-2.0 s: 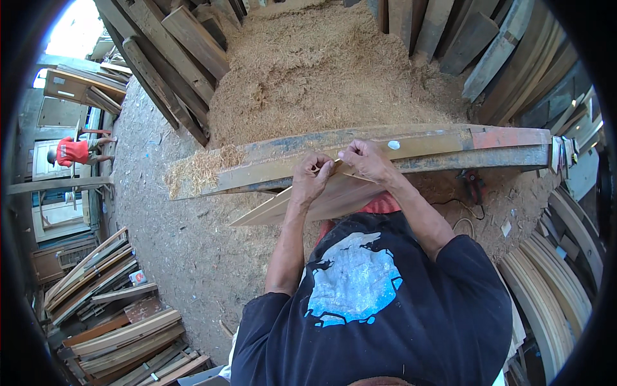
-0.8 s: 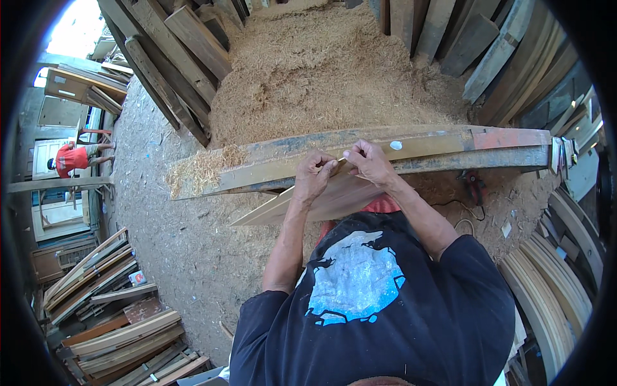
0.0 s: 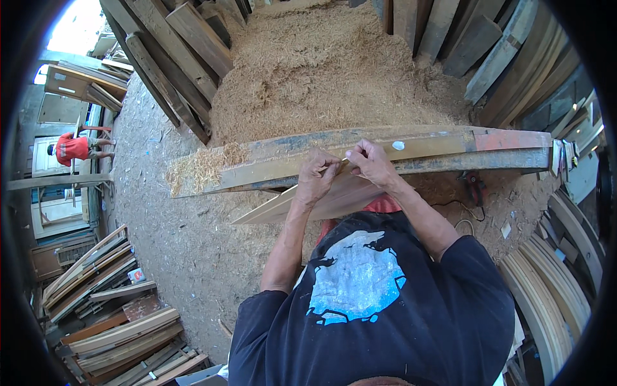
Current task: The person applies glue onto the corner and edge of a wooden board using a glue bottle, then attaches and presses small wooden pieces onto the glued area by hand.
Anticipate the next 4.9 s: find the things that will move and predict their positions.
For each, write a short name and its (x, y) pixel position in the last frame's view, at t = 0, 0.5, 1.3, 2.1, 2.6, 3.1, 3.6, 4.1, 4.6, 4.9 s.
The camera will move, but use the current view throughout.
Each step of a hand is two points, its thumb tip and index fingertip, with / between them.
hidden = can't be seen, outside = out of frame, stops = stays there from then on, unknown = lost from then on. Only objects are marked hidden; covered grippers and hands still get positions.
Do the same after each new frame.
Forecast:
wooden board: (324, 199) (326, 199) (328, 202) (317, 206) (314, 213) (297, 219) (296, 214) stops
left hand: (335, 166)/(336, 163) (338, 164)/(340, 162) (336, 175)/(333, 168) (332, 230)/(328, 225) (331, 236)/(327, 230) (291, 185)/(287, 182) (291, 172)/(290, 170) (292, 170)/(291, 169) stops
right hand: (347, 152)/(355, 158) (349, 152)/(359, 158) (365, 174)/(367, 168) (360, 216)/(361, 206) (360, 219)/(359, 211) (322, 181)/(325, 175) (319, 175)/(322, 168) (302, 171)/(304, 166) (303, 165)/(307, 163) (302, 165)/(305, 164)

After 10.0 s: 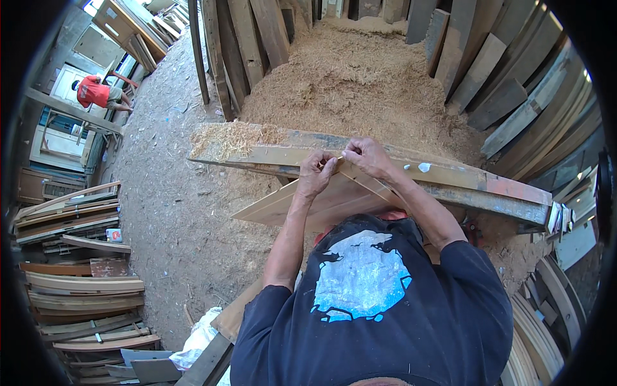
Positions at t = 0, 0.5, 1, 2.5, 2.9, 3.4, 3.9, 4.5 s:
wooden board: (320, 201) (320, 200) (319, 200) (335, 190) (330, 182) (350, 181) (354, 185) (339, 193)
small white glue bottle: (424, 167) (424, 167) (424, 167) (425, 168) (426, 156) (412, 149) (407, 153) (408, 128)
left hand: (334, 160)/(332, 162) (334, 160)/(331, 162) (334, 159)/(332, 162) (325, 170)/(321, 170) (355, 181)/(351, 181) (373, 198)/(370, 199) (385, 203)/(383, 200) (372, 198)/(371, 191)
right hand: (344, 154)/(349, 156) (345, 155)/(349, 157) (343, 153)/(350, 159) (420, 175)/(426, 163) (424, 165)/(424, 160) (411, 155)/(407, 148) (409, 153)/(407, 150) (412, 139)/(408, 135)

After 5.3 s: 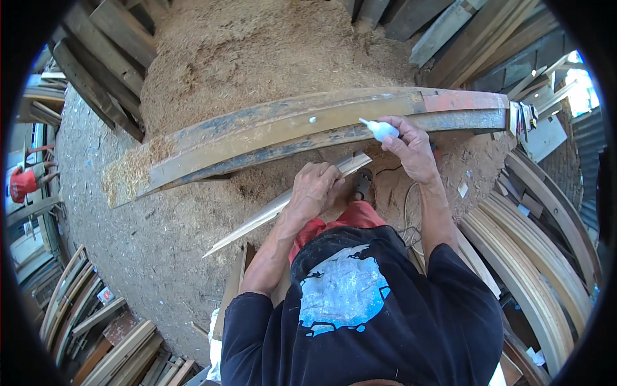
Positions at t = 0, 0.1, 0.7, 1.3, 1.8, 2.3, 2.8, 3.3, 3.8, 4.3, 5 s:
wooden board: (285, 202) (300, 198) (357, 182) (367, 175) (376, 186) stops
small white glue bottle: (382, 130) (397, 134) (446, 149) (446, 158) (445, 163) (438, 172) (436, 170) (435, 170) (435, 170) (439, 166) (435, 171)
left hand: (342, 182)/(338, 178) (354, 177)/(350, 173) (400, 176)/(398, 174) (408, 186)/(404, 180) (423, 202)/(412, 198) stops
right hand: (385, 137)/(382, 121) (400, 142)/(397, 125) (450, 151)/(446, 144) (450, 158)/(446, 152) (449, 162)/(443, 156) (443, 172)/(435, 167) (440, 171)/(433, 167) (440, 169)/(433, 166) (442, 170)/(434, 165) (444, 166)/(438, 163) (440, 172)/(433, 167)

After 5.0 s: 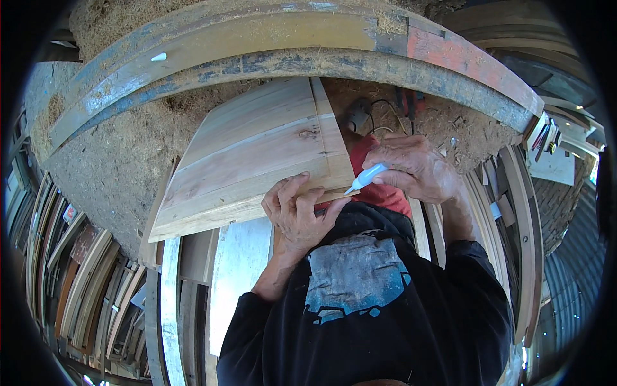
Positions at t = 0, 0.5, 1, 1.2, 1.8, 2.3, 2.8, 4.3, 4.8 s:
small white glue bottle: (368, 177) (369, 174) (370, 175) (370, 174) (378, 170) (377, 168) (374, 170) (381, 167) (376, 166)
right hand: (377, 184)/(371, 166) (379, 184)/(372, 165) (380, 186)/(374, 165) (379, 183)/(373, 163) (389, 177)/(382, 162) (387, 175)/(383, 160) stops

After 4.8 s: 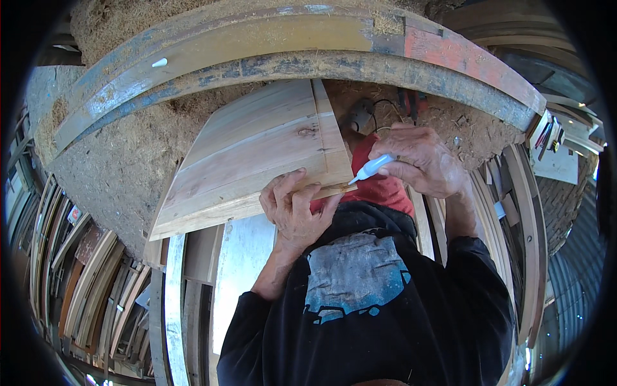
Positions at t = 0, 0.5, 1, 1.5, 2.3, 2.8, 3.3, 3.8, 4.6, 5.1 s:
wooden board: (258, 159) (240, 154) (201, 148) (209, 134) stops
small white glue bottle: (373, 168) (441, 128) (498, 161) (495, 200) (465, 227) (441, 221) (205, 161) (138, 49) (147, 50) (147, 47)
small white bottle cap: (160, 63) (160, 63) (160, 63) (160, 63) (160, 63) (160, 63) (160, 63) (160, 63) (239, 12) outside
left hand: (335, 194)/(315, 188) (314, 170)/(301, 159) (284, 114)/(272, 94) (195, 66)/(181, 50) (170, 46)/(165, 35) (186, 20)/outside (220, 169)/(224, 113) (147, 44)/(143, 41) (157, 43)/(146, 43) (158, 41)/(146, 42)
right hand: (384, 175)/(379, 158) (449, 142)/(435, 116) (506, 175)/(507, 132) (491, 216)/(506, 174) (460, 241)/(476, 205) (426, 231)/(446, 205) (218, 192)/(208, 157) outside (243, 11)/(244, 14) outside

